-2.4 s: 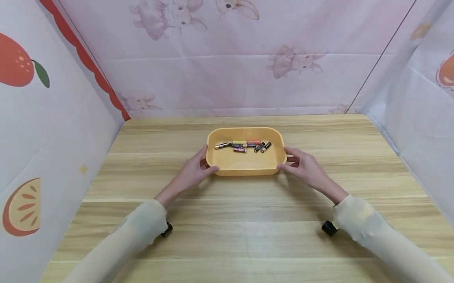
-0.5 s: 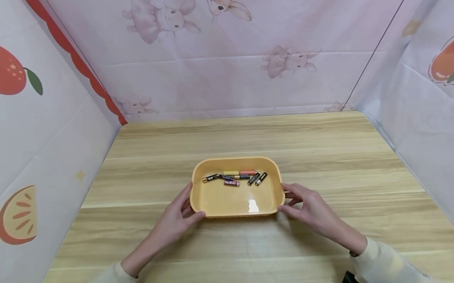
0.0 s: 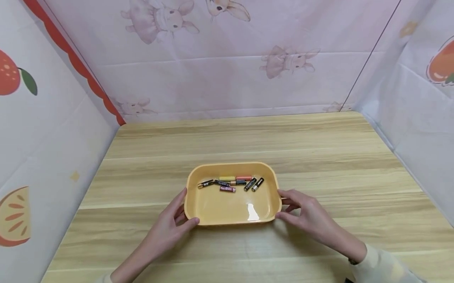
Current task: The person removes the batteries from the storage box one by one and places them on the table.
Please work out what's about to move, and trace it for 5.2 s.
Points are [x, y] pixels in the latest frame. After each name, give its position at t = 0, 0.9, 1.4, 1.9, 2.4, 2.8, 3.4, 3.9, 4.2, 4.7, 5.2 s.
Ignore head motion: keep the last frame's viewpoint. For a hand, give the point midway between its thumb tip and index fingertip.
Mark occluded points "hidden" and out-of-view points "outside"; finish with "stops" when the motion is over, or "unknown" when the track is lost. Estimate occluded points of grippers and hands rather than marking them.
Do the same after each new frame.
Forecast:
yellow plastic storage box: [233, 194] [222, 200] stops
black and gold battery: [238, 183] [238, 183] [238, 183] [238, 183] [238, 183] [226, 187] [225, 191] [225, 183] [226, 167] [250, 149] [281, 148]
left hand: [190, 202] [181, 210] stops
right hand: [271, 204] [262, 207] [258, 193] [242, 187] [227, 186] [229, 188] [226, 193] [222, 188] [224, 173] [249, 155] [277, 151]

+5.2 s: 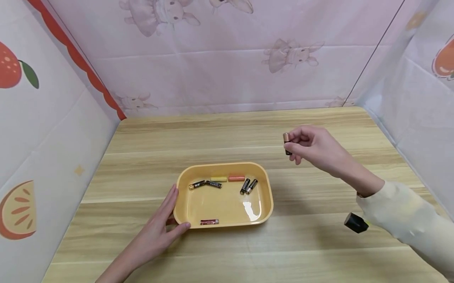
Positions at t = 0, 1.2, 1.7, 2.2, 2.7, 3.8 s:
black and gold battery: [287, 144] [280, 180] stops
right hand: [281, 146] [274, 180] [274, 180] [273, 179] [274, 180] [242, 160]

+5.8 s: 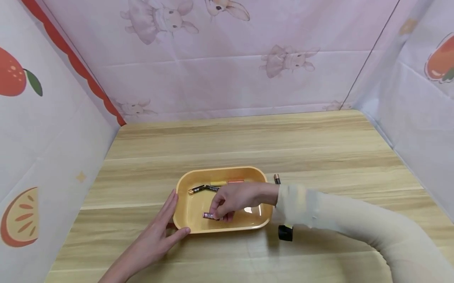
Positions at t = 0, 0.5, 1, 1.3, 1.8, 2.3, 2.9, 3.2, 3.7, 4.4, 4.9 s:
magenta battery: [212, 216] [226, 181] [247, 164] [263, 161] [290, 146] [308, 136] [309, 139] [304, 153] [290, 177] [288, 180] [288, 181]
right hand: [211, 219] [225, 186] [246, 168] [261, 164] [285, 149] [303, 138] [302, 140] [296, 154] [284, 177] stops

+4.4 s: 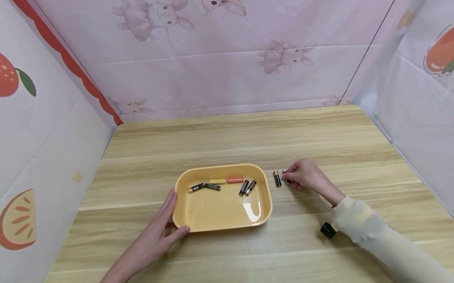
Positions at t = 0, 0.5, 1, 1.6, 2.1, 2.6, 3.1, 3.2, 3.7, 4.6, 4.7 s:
black battery: [213, 186] [213, 186] [213, 186] [213, 186] [213, 186] [208, 185] [213, 192] [213, 192] [215, 172] [262, 139] [269, 136]
right hand: [281, 178] [282, 175] [281, 155] [241, 144] [211, 170] [212, 188] [218, 191] [218, 191] [216, 173] [255, 135] [262, 133]

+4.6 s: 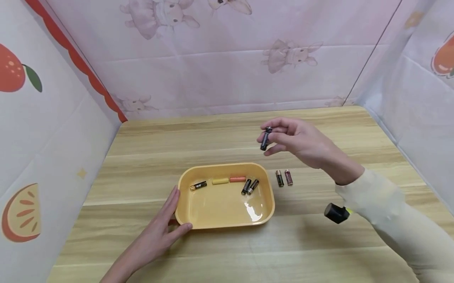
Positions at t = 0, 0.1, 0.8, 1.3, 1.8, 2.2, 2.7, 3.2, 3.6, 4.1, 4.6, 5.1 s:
black battery: [266, 139] [273, 136] [299, 145] [304, 157] [299, 174] [297, 177] stops
right hand: [260, 135] [266, 133] [292, 147] [298, 158] [293, 176] [291, 180] [292, 180] [292, 173] [278, 155] [217, 160] [201, 184] [204, 187]

